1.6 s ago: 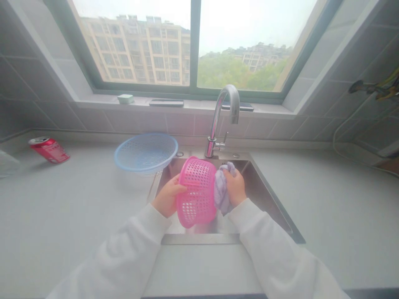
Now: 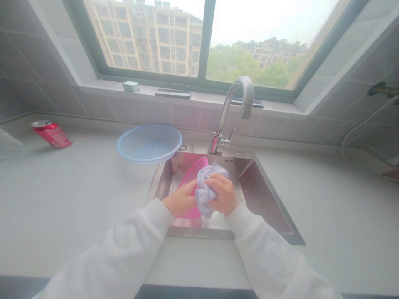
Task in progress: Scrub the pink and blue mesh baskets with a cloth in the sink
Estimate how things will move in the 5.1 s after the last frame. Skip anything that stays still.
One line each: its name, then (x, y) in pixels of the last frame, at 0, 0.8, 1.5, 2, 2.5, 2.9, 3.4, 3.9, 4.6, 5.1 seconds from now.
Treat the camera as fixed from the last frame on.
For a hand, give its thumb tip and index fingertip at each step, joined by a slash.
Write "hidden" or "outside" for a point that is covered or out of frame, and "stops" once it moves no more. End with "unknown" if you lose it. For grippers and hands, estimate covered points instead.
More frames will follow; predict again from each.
pink mesh basket: (193, 188) (193, 183) (196, 195) (191, 194) (192, 190) (193, 187) (193, 170) (194, 166) (196, 160) (191, 150)
purple striped cloth: (207, 188) (222, 181) (223, 182) (206, 192) (205, 193) (208, 187) (223, 185) (224, 188) (220, 188) (208, 195)
left hand: (202, 203)/(213, 187) (201, 210)/(209, 190) (202, 193)/(207, 182) (204, 207)/(212, 179) (207, 211)/(217, 184) (204, 210)/(216, 183) (197, 203)/(215, 178) (197, 203)/(216, 181) (200, 198)/(217, 180) (200, 188)/(208, 183)
right hand: (205, 188)/(206, 184) (220, 168)/(222, 165) (224, 170)/(225, 171) (204, 193)/(205, 188) (201, 198)/(202, 195) (205, 190)/(204, 189) (225, 170)/(224, 169) (234, 164)/(232, 168) (233, 168)/(227, 173) (213, 175)/(214, 174)

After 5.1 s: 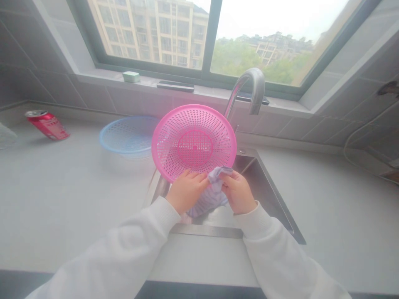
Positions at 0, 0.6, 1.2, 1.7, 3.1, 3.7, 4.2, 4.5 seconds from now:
pink mesh basket: (194, 145) (208, 127) (206, 135) (204, 132) (201, 139) (199, 143) stops
purple striped cloth: (211, 193) (217, 187) (216, 188) (207, 192) stops
left hand: (202, 184)/(210, 180) (190, 162)/(191, 165) (187, 164)/(185, 158) (196, 171)/(189, 157) (188, 170)/(171, 149) (188, 167)/(172, 146) (182, 161)/(169, 142) (183, 162)/(165, 143)
right hand: (217, 172)/(217, 171) (232, 169)/(230, 167) (229, 166)/(228, 166) (218, 171)/(220, 169) (217, 174)/(216, 171) (220, 175)/(216, 171) (217, 177)/(216, 172) (217, 176)/(217, 171)

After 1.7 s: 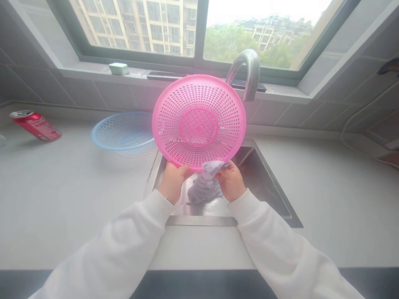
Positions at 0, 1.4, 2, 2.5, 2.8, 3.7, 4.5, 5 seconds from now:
pink mesh basket: (199, 124) (197, 131) (195, 135) (196, 132) (195, 134) (196, 143) (195, 135) (197, 139)
purple striped cloth: (206, 184) (207, 183) (209, 183) (210, 183) (209, 183) (218, 178) stops
left hand: (193, 164)/(186, 150) (185, 164)/(167, 144) (185, 160)/(168, 140) (179, 155)/(164, 137) (180, 155)/(161, 137) (176, 162)/(166, 136) (172, 156)/(159, 135) (179, 159)/(165, 135)
right hand: (216, 163)/(218, 161) (215, 166)/(214, 163) (218, 167)/(214, 163) (215, 169)/(214, 164) (215, 168)/(215, 163) (227, 157)/(224, 158) stops

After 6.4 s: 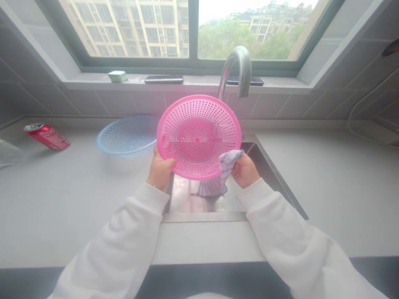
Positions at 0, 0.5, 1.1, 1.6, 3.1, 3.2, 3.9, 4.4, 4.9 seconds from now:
pink mesh basket: (199, 138) (198, 140) (197, 136) (195, 133) (199, 142) (198, 136) (198, 133) (199, 155) (200, 143)
purple striped cloth: (219, 174) (222, 173) (219, 175) (216, 175) (224, 173) (224, 173) (222, 173) (229, 170) (238, 166)
left hand: (177, 160)/(164, 137) (180, 163)/(166, 137) (179, 161)/(162, 139) (183, 160)/(161, 138) (178, 159)/(167, 139) (175, 156)/(163, 138) (176, 155)/(161, 139) (175, 164)/(170, 141) (178, 161)/(175, 143)
right hand: (229, 153)/(227, 154) (228, 153)/(226, 154) (225, 155)/(224, 156) (221, 158)/(221, 156) (233, 149)/(231, 153) (233, 150)/(231, 153) (230, 151)/(228, 155) unknown

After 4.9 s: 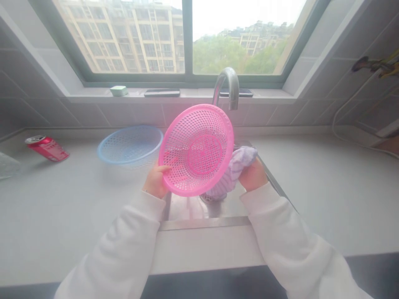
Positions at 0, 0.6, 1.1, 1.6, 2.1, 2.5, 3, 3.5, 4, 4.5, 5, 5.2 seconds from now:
pink mesh basket: (197, 150) (195, 168) (205, 178) (214, 177) (212, 172) (210, 169) (219, 167) (224, 172) (210, 161) (222, 172) (217, 174) (222, 176)
purple striped cloth: (233, 171) (294, 143) (201, 177) (204, 170) (199, 172) (195, 171) (202, 171) (208, 168) (198, 170) (209, 169) (200, 184) (208, 170)
left hand: (176, 168)/(173, 151) (177, 174)/(174, 154) (186, 179)/(186, 161) (190, 185)/(191, 160) (196, 185)/(190, 160) (199, 179)/(188, 159) (210, 191)/(201, 163) (212, 188)/(200, 157) (197, 171)/(182, 152) (206, 179)/(199, 157) (195, 168)/(193, 158) (201, 172)/(200, 160)
right hand: (244, 148)/(240, 157) (338, 45)/(321, 90) (218, 160)/(219, 160) (211, 176)/(207, 170) (202, 177)/(192, 167) (194, 183)/(194, 182) (199, 167)/(199, 159) (206, 161)/(205, 156) (197, 180)/(192, 173) (206, 166)/(206, 160) (199, 183)/(194, 176) (205, 167)/(205, 162)

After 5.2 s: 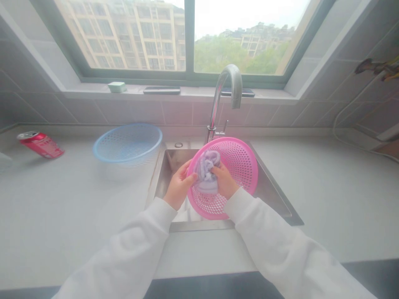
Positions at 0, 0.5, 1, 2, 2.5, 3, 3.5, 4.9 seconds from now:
pink mesh basket: (222, 177) (213, 177) (209, 173) (212, 175) (210, 174) (216, 175) (214, 176) (215, 181)
purple striped cloth: (208, 171) (197, 192) (196, 192) (196, 191) (199, 196) (200, 182) (198, 190) (198, 195)
left hand: (200, 173)/(199, 160) (191, 168)/(189, 157) (187, 165)/(185, 156) (191, 168)/(187, 157) (187, 166)/(187, 157) (196, 171)/(193, 158) (192, 169)/(192, 159) (198, 173)/(193, 162)
right hand: (204, 167)/(205, 163) (198, 190)/(190, 184) (193, 193)/(185, 187) (194, 191)/(189, 186) (200, 199)/(198, 197) (194, 177)/(193, 171) (195, 189)/(192, 185) (193, 186)/(189, 183)

